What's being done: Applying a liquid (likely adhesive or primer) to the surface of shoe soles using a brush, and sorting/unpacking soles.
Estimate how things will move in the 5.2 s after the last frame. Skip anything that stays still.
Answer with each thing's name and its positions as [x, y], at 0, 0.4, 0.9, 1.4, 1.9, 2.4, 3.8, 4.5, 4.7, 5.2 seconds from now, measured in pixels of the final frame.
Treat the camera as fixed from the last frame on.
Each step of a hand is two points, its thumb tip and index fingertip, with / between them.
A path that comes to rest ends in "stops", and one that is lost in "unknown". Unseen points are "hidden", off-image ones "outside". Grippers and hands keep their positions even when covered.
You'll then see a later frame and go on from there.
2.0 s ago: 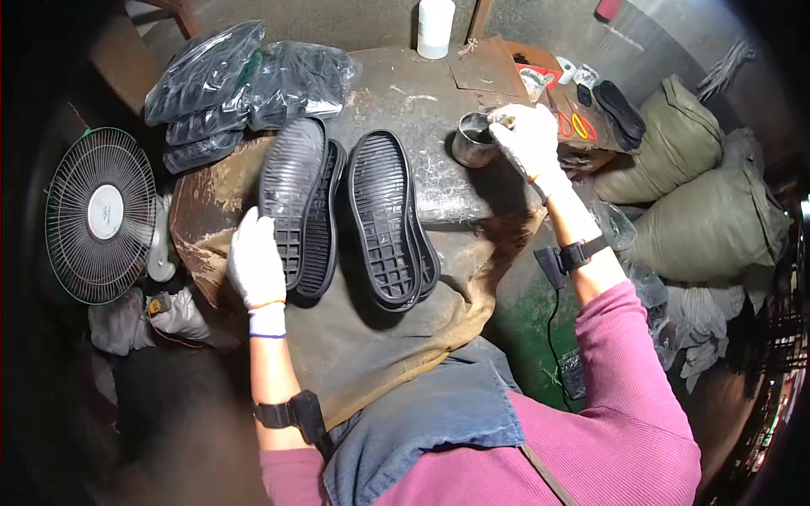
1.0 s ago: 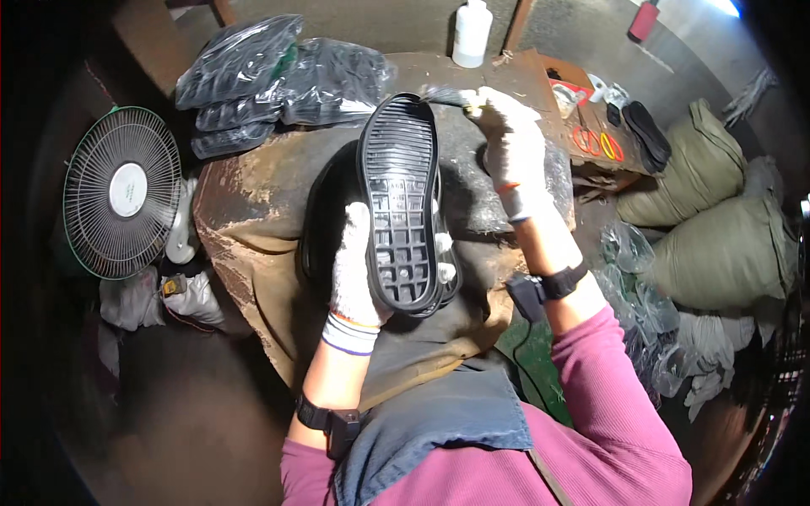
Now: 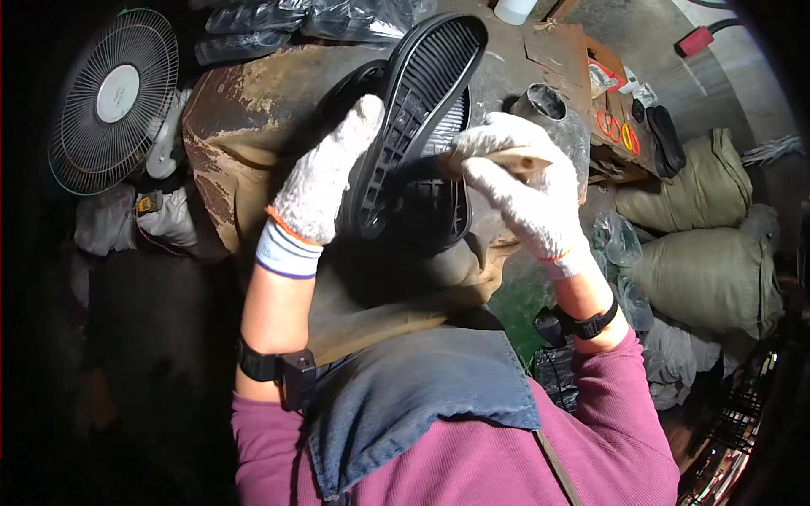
small wooden-handled brush: [462, 163] [508, 95] [466, 54] [440, 103] [391, 185] [400, 207] [440, 79] [364, 164] [352, 247] [350, 204]
black rubber shoe sole: [408, 124] [412, 151] [403, 160] [390, 160] [372, 140] [357, 115] [377, 164] [351, 163] [311, 142] [342, 97]
left hand: [342, 112]/[396, 111] [386, 174]/[407, 164] [347, 138]/[429, 149] [334, 153]/[404, 145] [316, 148]/[387, 123] [288, 132]/[338, 119] [313, 165]/[404, 160] [295, 176]/[357, 145] [260, 159]/[331, 128] [302, 162]/[319, 145]
right hand: [470, 171]/[465, 151] [503, 97]/[501, 87] [462, 65]/[458, 49] [445, 111]/[441, 88] [400, 204]/[387, 181] [400, 215]/[392, 193] [425, 82]/[423, 67] [374, 186]/[363, 166] [370, 260]/[351, 240] [362, 209]/[355, 182]

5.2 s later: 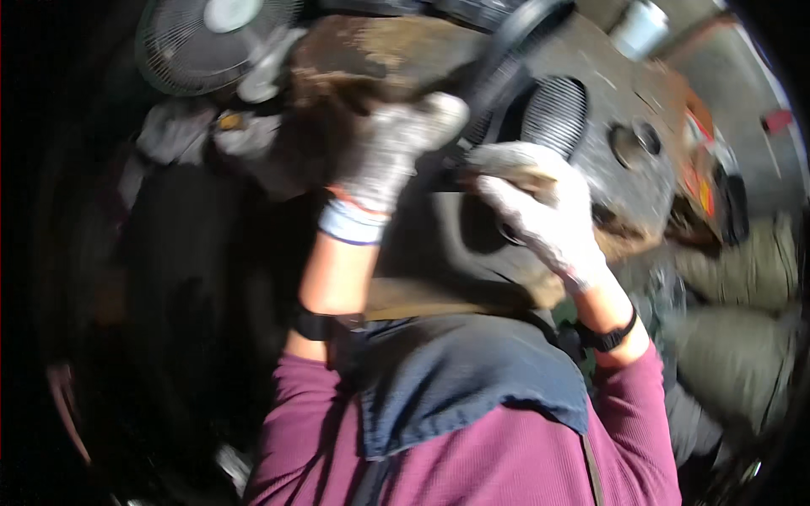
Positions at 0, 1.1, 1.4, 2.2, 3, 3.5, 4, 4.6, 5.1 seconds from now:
small wooden-handled brush: [487, 175] [584, 110] [610, 94] [659, 149] [670, 163] [670, 126] [593, 132] [589, 207] [648, 143]
black rubber shoe sole: [548, 142] [548, 142] [548, 142] [589, 160] [622, 112] [664, 151] [636, 169] [597, 143] [607, 177]
left hand: [442, 122]/[459, 113] [245, 390]/[238, 371] [378, 139]/[390, 130] [528, 181]/[510, 150] [520, 104]/[534, 100] [532, 120]/[591, 148] [522, 139]/[580, 165] [522, 134]/[520, 115] [507, 135]/[554, 173]
right hand: [499, 183]/[497, 158] [516, 129]/[492, 94] [643, 127]/[636, 105] [655, 149]/[656, 152] [687, 174]/[681, 162] [661, 136]/[669, 123] [607, 135]/[605, 122] [584, 215]/[586, 200] [643, 142]/[645, 135]

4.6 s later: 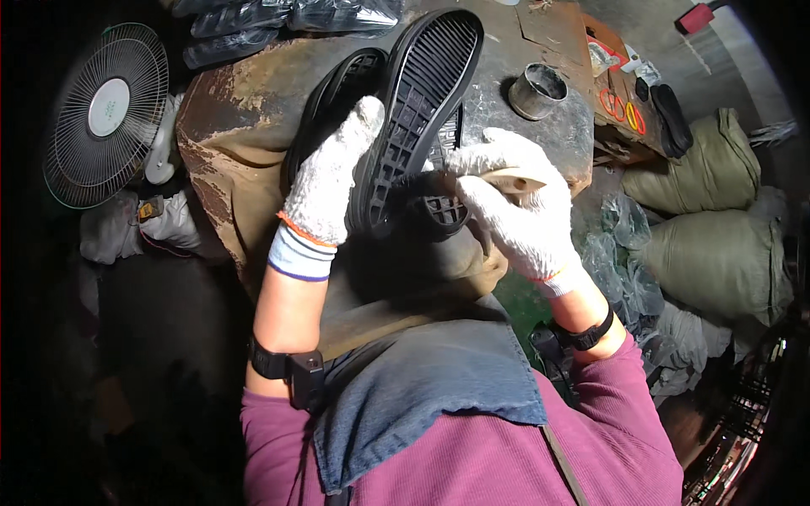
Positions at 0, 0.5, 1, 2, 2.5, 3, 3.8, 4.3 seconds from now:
small wooden-handled brush: [462, 182] [520, 82] [488, 65] [404, 143] [439, 204] [459, 100] [390, 20] [509, 62]
black rubber shoe sole: [411, 120] [433, 154] [427, 162] [386, 139] [316, 115] [349, 151] hidden hidden
left hand: [371, 133]/[374, 111] [361, 140]/[427, 156] [357, 138]/[434, 144] [336, 143]/[407, 123] [250, 113]/[348, 100] [362, 182]/[381, 148] outside [369, 158]/[355, 131]
right hand: [460, 193]/[456, 176] [515, 83]/[513, 74] [476, 74]/[471, 63] [419, 164]/[404, 142] [441, 211]/[432, 189] [459, 101]/[456, 88] [429, 14]/outside [543, 76]/[532, 52]

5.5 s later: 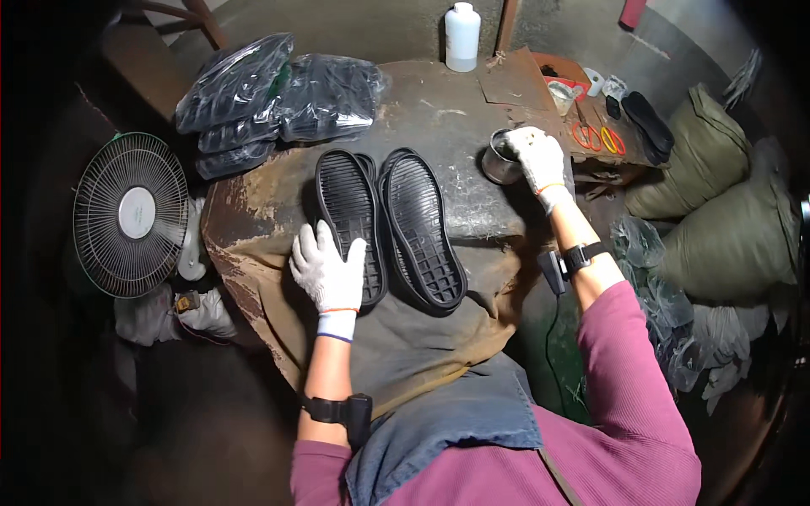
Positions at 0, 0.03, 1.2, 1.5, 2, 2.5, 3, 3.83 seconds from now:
small wooden-handled brush: [511, 144] [514, 144] [459, 138] [428, 176] [431, 206] [434, 240] [462, 179] [415, 212]
black rubber shoe sole: [351, 225] [351, 226] [406, 254] [405, 272] [367, 228] [384, 239] [400, 264] [388, 278]
left hand: [358, 244]/[321, 223] [353, 245]/[321, 225] [366, 236]/[435, 237] [355, 243]/[419, 239] [346, 221]/[381, 205] [361, 238]/[382, 237] [360, 244]/[417, 253] [357, 258]/[418, 254]
right hand: [513, 143]/[511, 140] [517, 142]/[513, 138] [481, 140]/[473, 130] [439, 178]/[431, 164] unknown

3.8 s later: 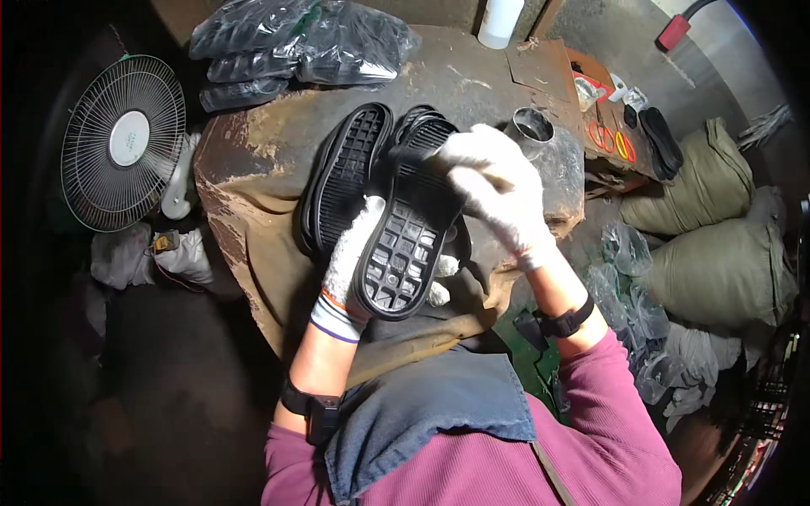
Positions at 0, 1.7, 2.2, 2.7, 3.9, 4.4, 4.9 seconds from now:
small wooden-handled brush: [445, 161] [453, 146] [470, 83] [546, 104] hidden hidden hidden
black rubber shoe sole: [411, 221] [387, 213] hidden hidden hidden hidden hidden
black rubber shoe sole: [435, 188] [435, 188] [435, 188] [435, 188] [432, 172] [442, 163] [430, 162]
left hand: [371, 199]/[436, 207] [368, 229]/[383, 225] [247, 482]/[251, 457] [252, 344]/[250, 321] [417, 217]/[395, 213] [388, 179]/[368, 172] [371, 180]/[361, 178]
right hand: [453, 169]/[449, 152] [443, 155]/[445, 141] [491, 91]/[490, 73] [549, 99]/[551, 93] [535, 127]/[537, 126] [534, 127]/[536, 125] [545, 127]/[543, 128]

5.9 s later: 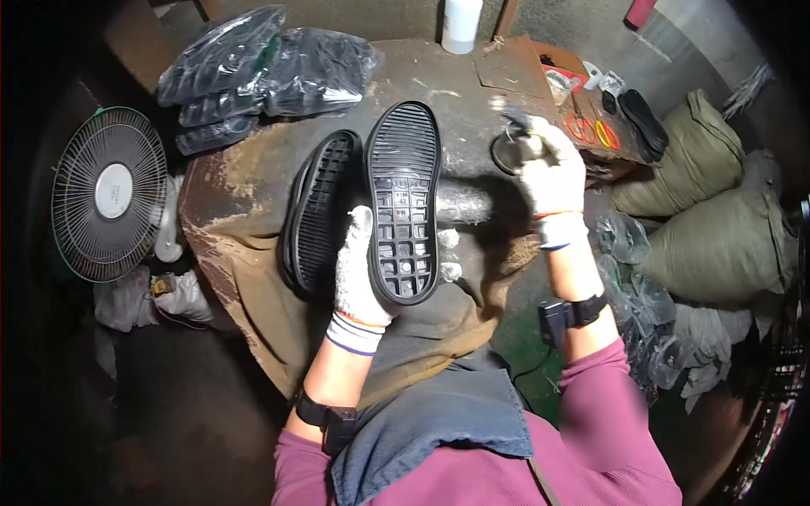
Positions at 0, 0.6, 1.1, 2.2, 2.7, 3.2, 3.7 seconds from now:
small wooden-handled brush: [521, 123] [437, 163] [414, 282] [491, 173] [482, 157] [469, 157] [406, 270]
black rubber shoe sole: [404, 202] [409, 234] [378, 199] [417, 239] [404, 241] [410, 240] [391, 220]
left hand: [354, 209]/[419, 195] [359, 218]/[426, 218] [334, 192]/[390, 188] [364, 233]/[420, 242] [357, 233]/[423, 231] [364, 228]/[432, 226] [353, 226]/[401, 212]
right hand: [529, 142]/[529, 126] [452, 162]/[447, 146] [428, 290]/[418, 276] [488, 184]/[483, 168] [478, 161]/[479, 153] [467, 162]/[465, 147] [413, 285]/[404, 269]

